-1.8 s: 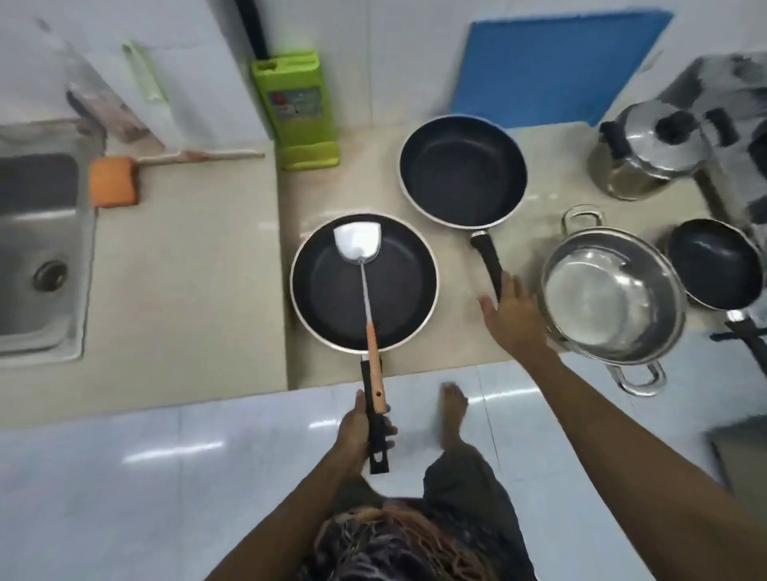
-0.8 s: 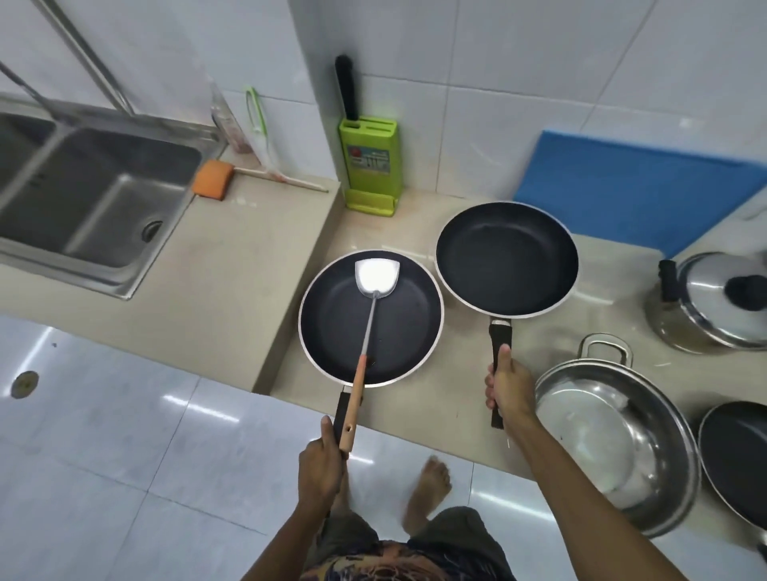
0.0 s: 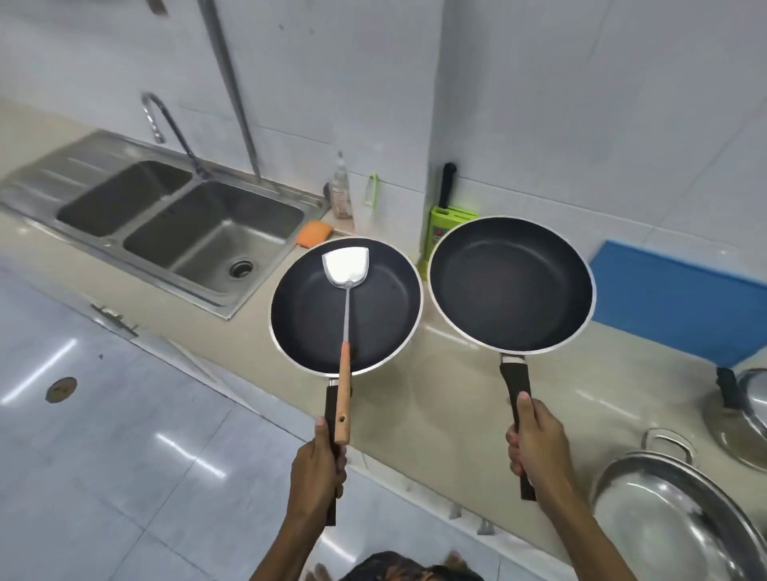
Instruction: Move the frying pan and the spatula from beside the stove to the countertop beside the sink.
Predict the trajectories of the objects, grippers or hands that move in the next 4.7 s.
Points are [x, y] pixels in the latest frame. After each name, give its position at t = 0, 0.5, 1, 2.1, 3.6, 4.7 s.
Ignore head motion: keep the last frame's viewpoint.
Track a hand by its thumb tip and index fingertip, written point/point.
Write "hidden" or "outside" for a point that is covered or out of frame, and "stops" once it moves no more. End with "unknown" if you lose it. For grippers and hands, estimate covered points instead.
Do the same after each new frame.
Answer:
large black frying pan: [346, 307] [65, 307] outside outside outside outside
metal spatula with wooden handle: [345, 338] [76, 340] outside outside outside outside
large black frying pan: [512, 285] [323, 261] [169, 234] [24, 156] [22, 143] [54, 143]
left hand: [322, 419]/[346, 462] [71, 424]/[115, 455] outside outside outside outside
right hand: [521, 395]/[506, 415] [301, 365]/[286, 352] [150, 300]/[144, 289] outside outside outside

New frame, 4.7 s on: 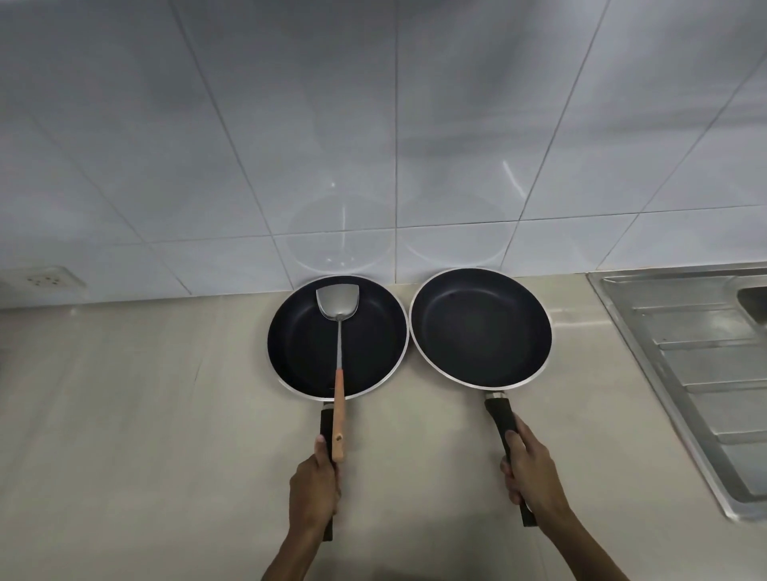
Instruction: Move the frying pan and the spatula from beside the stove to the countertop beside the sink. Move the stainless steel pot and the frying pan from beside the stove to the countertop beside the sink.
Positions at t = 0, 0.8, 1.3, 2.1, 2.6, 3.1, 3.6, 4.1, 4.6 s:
left hand: [317, 438]/[339, 484] [319, 431]/[339, 478] [361, 579]/outside outside outside outside outside outside outside
right hand: [513, 436]/[501, 411] [507, 423]/[499, 429] [546, 540]/[537, 550] outside outside outside outside outside outside

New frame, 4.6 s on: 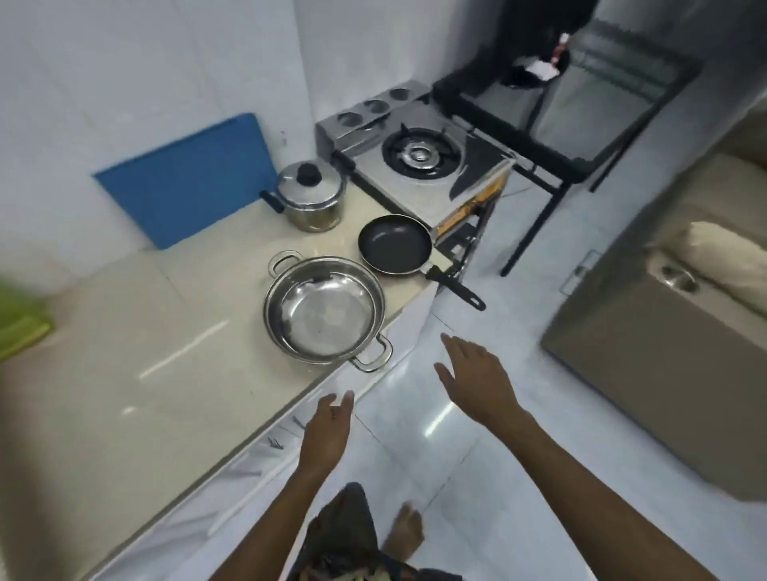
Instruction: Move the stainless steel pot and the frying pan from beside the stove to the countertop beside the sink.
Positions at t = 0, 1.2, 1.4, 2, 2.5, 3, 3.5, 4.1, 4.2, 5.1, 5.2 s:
open stainless steel pot: [325, 310] [333, 300] [319, 318] outside outside hidden hidden hidden hidden hidden hidden
small black frying pan: [395, 244] [395, 236] [371, 236] [140, 374] outside outside hidden hidden hidden hidden hidden
left hand: [350, 394]/[340, 399] [380, 324]/[377, 330] [372, 339]/[368, 348] outside outside unknown
right hand: [439, 365]/[447, 336] [439, 251]/[431, 250] [426, 249]/[414, 246] [246, 373]/[226, 380] outside outside unknown

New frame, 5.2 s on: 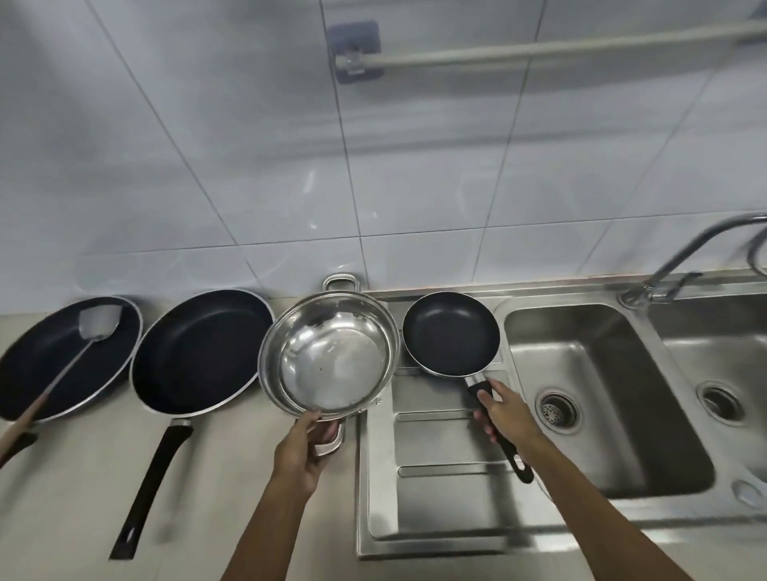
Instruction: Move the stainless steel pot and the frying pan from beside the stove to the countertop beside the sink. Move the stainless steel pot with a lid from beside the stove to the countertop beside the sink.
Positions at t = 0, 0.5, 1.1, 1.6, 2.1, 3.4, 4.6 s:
small black frying pan: [451, 334] [433, 319] stops
left hand: [324, 412]/[326, 414] [320, 412]/[321, 412] [319, 427]/[325, 437] [462, 530]/[428, 494] outside outside outside
right hand: [481, 394]/[476, 381] [478, 362]/[476, 345] [491, 376]/[497, 361] [492, 489]/[486, 453] outside outside outside

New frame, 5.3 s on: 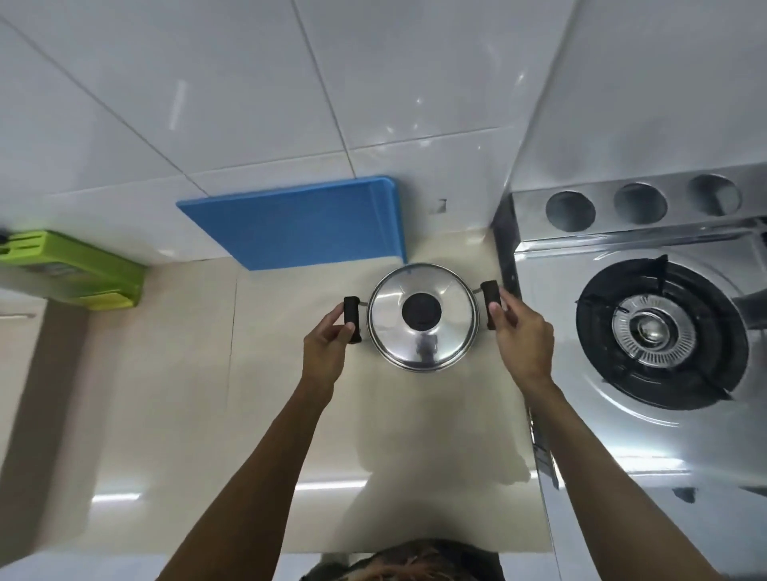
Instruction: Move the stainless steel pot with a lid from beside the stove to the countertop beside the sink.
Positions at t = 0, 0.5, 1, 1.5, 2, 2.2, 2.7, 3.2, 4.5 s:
stainless steel pot with lid: [422, 316] [203, 415] outside outside outside outside outside outside outside
left hand: [352, 327]/[343, 306] [50, 505]/[42, 473] outside outside outside outside outside outside outside
right hand: [494, 305]/[500, 290] [258, 390]/[265, 358] outside outside outside outside outside outside outside

